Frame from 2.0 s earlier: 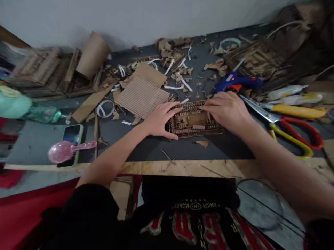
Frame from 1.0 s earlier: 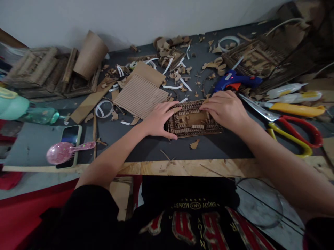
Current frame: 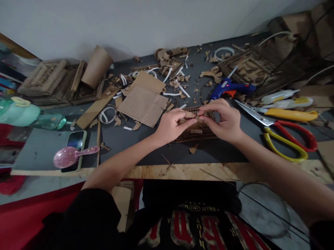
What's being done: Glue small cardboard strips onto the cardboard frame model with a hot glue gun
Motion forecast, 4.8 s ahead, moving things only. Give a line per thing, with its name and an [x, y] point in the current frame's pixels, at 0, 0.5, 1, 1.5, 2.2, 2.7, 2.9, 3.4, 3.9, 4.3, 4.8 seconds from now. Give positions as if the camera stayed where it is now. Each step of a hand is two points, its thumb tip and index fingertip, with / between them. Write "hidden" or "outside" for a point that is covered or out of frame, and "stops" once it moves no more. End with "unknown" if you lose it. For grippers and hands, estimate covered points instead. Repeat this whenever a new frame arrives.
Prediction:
blue hot glue gun: [228, 88] [227, 90] [224, 95] [222, 96] [222, 96] [222, 97] [222, 97] [222, 98] [221, 99] [222, 98] [249, 78]
small corrugated cardboard strip: [192, 117] [171, 113] [172, 115] [173, 115] [173, 115] [174, 115] [174, 115] [176, 117] stops
left hand: [197, 120]/[195, 118] [174, 112]/[175, 110] [176, 113]/[178, 112] [178, 114]/[177, 114] [179, 115]/[179, 114] [179, 114]/[179, 114] [179, 115]/[179, 114] [180, 117]/[181, 115] stops
right hand: [199, 115]/[196, 110] [223, 96]/[232, 88] [221, 101]/[225, 95] [225, 98]/[221, 91] [225, 97]/[224, 93] [224, 96]/[224, 95] [224, 96]/[224, 94] [227, 96]/[225, 93] [227, 95]/[223, 92] [225, 97]/[225, 93] [239, 90]/[259, 74]

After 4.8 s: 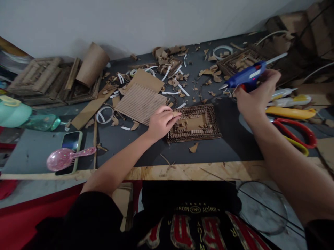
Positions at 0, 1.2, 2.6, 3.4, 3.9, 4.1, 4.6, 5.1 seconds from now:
blue hot glue gun: [247, 76] [224, 78] stops
small corrugated cardboard strip: [176, 116] [185, 127] [190, 114] stops
left hand: [180, 116]/[181, 114] [187, 133]/[184, 132] [174, 115]/[180, 115] stops
right hand: [238, 88]/[258, 72] [190, 129]/[186, 130] [203, 111]/[199, 115] [202, 111]/[199, 116] [205, 111]/[197, 113] [210, 111]/[199, 114] [208, 111]/[199, 117] [206, 111]/[200, 117]

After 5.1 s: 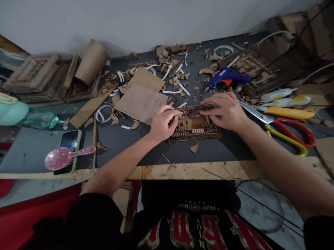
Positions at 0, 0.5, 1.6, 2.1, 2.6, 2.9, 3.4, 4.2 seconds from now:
left hand: [176, 115]/[182, 115] [175, 115]/[181, 114] [172, 112]/[178, 110] stops
right hand: [207, 110]/[201, 116] [209, 111]/[201, 115] [211, 110]/[201, 113] [210, 110]/[202, 114] [210, 111]/[201, 116] [210, 110]/[201, 116] [209, 111]/[200, 115] [198, 130]/[199, 130]

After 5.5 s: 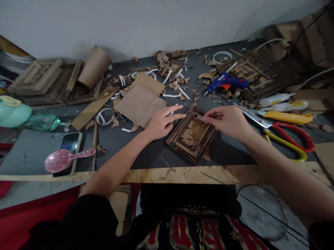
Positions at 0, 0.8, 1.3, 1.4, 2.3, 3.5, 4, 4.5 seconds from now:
left hand: [171, 118]/[185, 115] [178, 124]/[187, 119] [187, 124]/[191, 116] [187, 126]/[190, 116] [184, 123]/[187, 117] stops
right hand: [201, 118]/[203, 119] [202, 119]/[199, 122] [201, 119]/[197, 122] [203, 119]/[197, 122] [200, 124]/[200, 130] [205, 119]/[200, 120] stops

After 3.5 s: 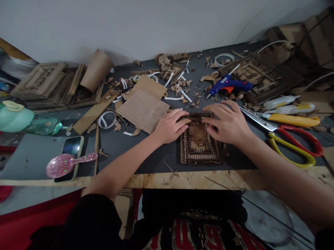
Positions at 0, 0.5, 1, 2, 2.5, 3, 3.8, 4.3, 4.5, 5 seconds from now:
blue hot glue gun: [228, 85] [228, 85] [228, 85] [228, 85] [226, 85] [224, 98] [213, 104] [212, 105] [213, 104] [218, 104]
left hand: [186, 125]/[189, 121] [186, 124]/[188, 121] [186, 124]/[188, 121] [186, 126]/[190, 118] [185, 125]/[188, 116] [184, 123]/[185, 114] stops
right hand: [208, 122]/[203, 123] [208, 124]/[202, 127] [209, 122]/[203, 125] [224, 100]/[225, 87] [219, 90]/[235, 85] [218, 103]/[224, 100] [214, 109]/[214, 100] [216, 110]/[213, 102] [218, 108]/[214, 102] [225, 108]/[218, 102]

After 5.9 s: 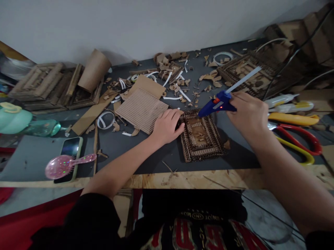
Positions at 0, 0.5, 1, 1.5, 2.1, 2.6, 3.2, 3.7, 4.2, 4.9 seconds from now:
blue hot glue gun: [219, 103] [221, 101] [210, 107] [212, 107] [219, 104] [218, 108] [238, 89] [235, 87] stops
right hand: [229, 106]/[221, 100] [219, 106]/[225, 88] [215, 111]/[211, 94] [220, 109]/[213, 94] [229, 107]/[219, 93] [227, 104]/[217, 96] [234, 95]/[257, 76] [197, 125]/[197, 126] [194, 118]/[190, 119] [200, 116]/[194, 118]

